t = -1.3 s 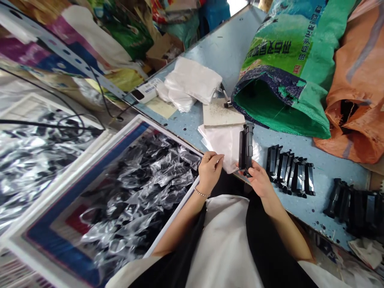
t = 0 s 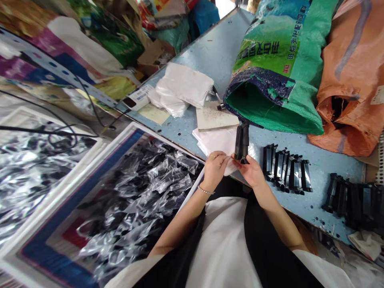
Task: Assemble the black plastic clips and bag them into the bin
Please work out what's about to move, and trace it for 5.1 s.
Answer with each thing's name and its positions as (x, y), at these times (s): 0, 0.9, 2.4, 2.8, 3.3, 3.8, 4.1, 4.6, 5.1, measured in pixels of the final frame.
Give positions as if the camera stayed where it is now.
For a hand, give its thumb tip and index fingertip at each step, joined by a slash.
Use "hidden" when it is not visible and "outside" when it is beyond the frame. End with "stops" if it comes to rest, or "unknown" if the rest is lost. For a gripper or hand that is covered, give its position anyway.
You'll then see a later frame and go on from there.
black plastic clip set: (241, 143) (252, 170) hidden hidden hidden hidden hidden hidden hidden
black plastic clip set: (269, 162) (269, 162) (269, 162) (268, 153) (265, 135) (238, 161) (245, 158) (246, 158) (243, 158)
clear plastic bag: hidden hidden hidden (230, 150) (230, 152) (224, 150) stops
left hand: (228, 159)/(227, 158) (222, 152)/(223, 148) (143, 169)/(144, 173) (229, 152)/(230, 155) (222, 149)/(225, 148) (224, 158)/(235, 146) (218, 159)/(226, 143) stops
right hand: (246, 156)/(239, 155) (266, 180)/(246, 184) (267, 169)/(264, 164) (278, 145)/(270, 141) (268, 149)/(265, 147) (244, 160)/(235, 167) (252, 163)/(239, 167) (252, 162)/(239, 167) (250, 160)/(236, 165)

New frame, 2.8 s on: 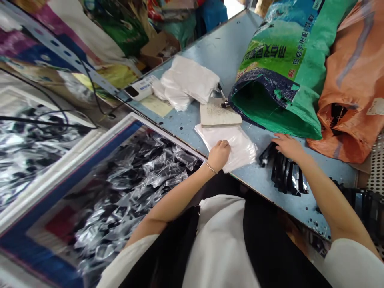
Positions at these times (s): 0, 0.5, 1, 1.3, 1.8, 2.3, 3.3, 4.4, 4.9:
black plastic clip set: (268, 154) (268, 135) (239, 159) (246, 156) (248, 156) (244, 156) (230, 137) hidden hidden
clear plastic bag: (231, 147) (231, 149) (227, 147) (224, 149) (224, 148) (224, 149) (230, 139) hidden hidden
clear plastic bag: hidden hidden hidden hidden hidden hidden (233, 164) (225, 176) (250, 153)
left hand: (230, 150)/(231, 153) (224, 145)/(227, 145) (225, 155)/(238, 143) (220, 155)/(229, 140) (219, 155)/(227, 137) (220, 157)/(226, 139) (232, 156)/(233, 149) unknown
right hand: (278, 146)/(270, 141) (270, 149)/(266, 147) (245, 158)/(236, 164) (252, 162)/(240, 164) (253, 161)/(240, 165) (251, 158)/(237, 162) (235, 164)/(234, 156) (231, 172)/(227, 170) (252, 158)/(252, 154)

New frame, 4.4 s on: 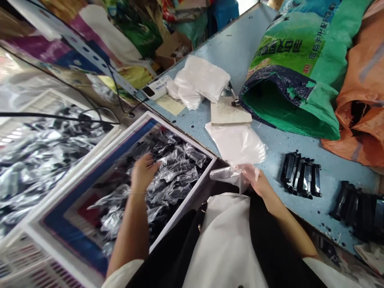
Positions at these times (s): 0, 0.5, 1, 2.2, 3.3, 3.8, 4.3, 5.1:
clear plastic bag: (234, 174) (260, 153) (264, 161) (269, 157) (278, 152) (206, 170) hidden hidden
black plastic clip set: (289, 170) (289, 170) (289, 170) (289, 169) (286, 161) (195, 165) hidden hidden
black plastic clip set: hidden (307, 175) (307, 175) (307, 175) (307, 175) (307, 175) (296, 172) (289, 166)
right hand: (241, 171)/(236, 169) (262, 158)/(262, 154) (264, 159)/(263, 154) (292, 159)/(287, 160) (290, 169)/(297, 167) (279, 180)/(275, 171) (288, 181)/(302, 172) (288, 178)/(286, 171)

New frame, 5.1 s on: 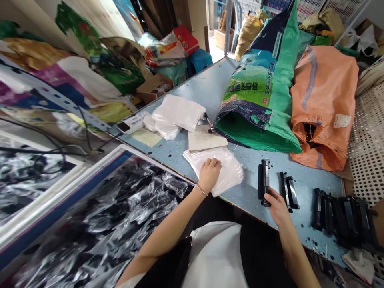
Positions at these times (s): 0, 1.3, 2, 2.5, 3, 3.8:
black plastic clip set: (264, 182) (226, 159) (218, 164) (151, 193) hidden hidden
clear plastic bag: (221, 169) (211, 168) (218, 165) (161, 186) hidden hidden
black plastic clip set: (289, 192) (289, 192) (289, 192) (289, 192) (289, 192) (238, 171)
left hand: (221, 167)/(222, 167) (204, 165)/(211, 166) (215, 184)/(229, 172) (159, 195)/(164, 187) unknown
right hand: (264, 194)/(263, 188) (228, 165)/(224, 163) (224, 173)/(222, 175) (227, 178)/(225, 172) (249, 183)/(248, 175) (241, 183)/(235, 180)

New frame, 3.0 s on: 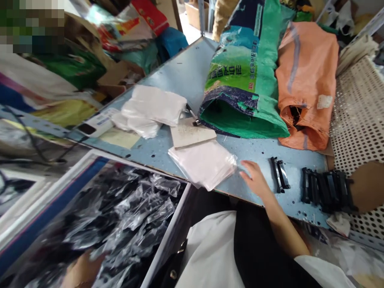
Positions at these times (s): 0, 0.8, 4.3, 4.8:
black plastic clip set: (280, 174) (230, 162) hidden hidden
right hand: (243, 172)/(242, 164) (235, 174)/(229, 171) unknown

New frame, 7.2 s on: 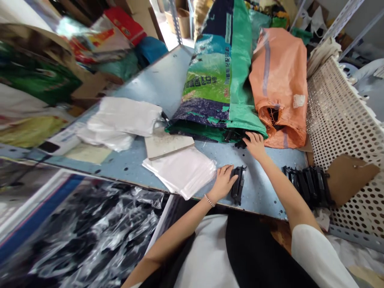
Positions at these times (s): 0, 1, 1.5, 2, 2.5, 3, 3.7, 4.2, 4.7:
black plastic clip set: (238, 184) (234, 193) (234, 193) (234, 193) (234, 193) (234, 193) (234, 193) (234, 193) hidden
black plastic clip set: (241, 142) (231, 162) (236, 165) (235, 167) (231, 158) (230, 162) (234, 162) (239, 171) (242, 177)
left hand: (236, 177)/(236, 167) (231, 159)/(235, 163) (227, 156)/(238, 151) (220, 152)/(236, 152) (230, 164)/(225, 146) (228, 163)/(219, 149) (237, 178)/(232, 157) (237, 189)/(240, 176) (236, 192)/(234, 183)
right hand: (248, 142)/(243, 139) (240, 156)/(242, 152) (246, 153)/(247, 159) (242, 151)/(242, 158) (238, 170)/(236, 171) (237, 171)/(235, 175) (242, 164)/(240, 159) (240, 164)/(240, 157) (249, 158)/(246, 159)

